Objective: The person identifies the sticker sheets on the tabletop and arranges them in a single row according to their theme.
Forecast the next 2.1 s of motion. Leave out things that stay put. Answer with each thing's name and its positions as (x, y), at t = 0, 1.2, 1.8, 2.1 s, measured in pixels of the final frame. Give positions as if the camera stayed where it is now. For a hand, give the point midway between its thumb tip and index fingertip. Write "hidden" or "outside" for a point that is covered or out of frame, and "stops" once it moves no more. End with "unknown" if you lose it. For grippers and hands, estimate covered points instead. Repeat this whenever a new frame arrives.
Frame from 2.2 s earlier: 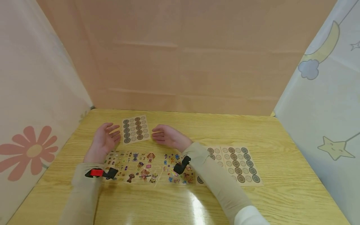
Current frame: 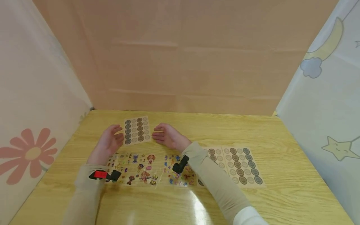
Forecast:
kraft sticker sheet with round stickers: (137, 130) (142, 129) (150, 128) (153, 126)
left hand: (120, 127) (129, 129) (137, 130) (138, 130)

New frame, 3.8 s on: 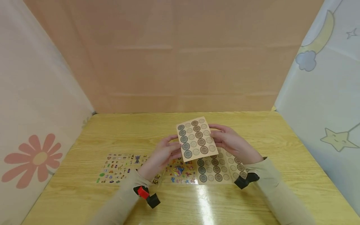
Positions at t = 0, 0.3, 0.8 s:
kraft sticker sheet with round stickers: (197, 139) (208, 141) (226, 148)
left hand: (184, 141) (194, 142) (210, 146)
right hand: (211, 130) (223, 133) (242, 139)

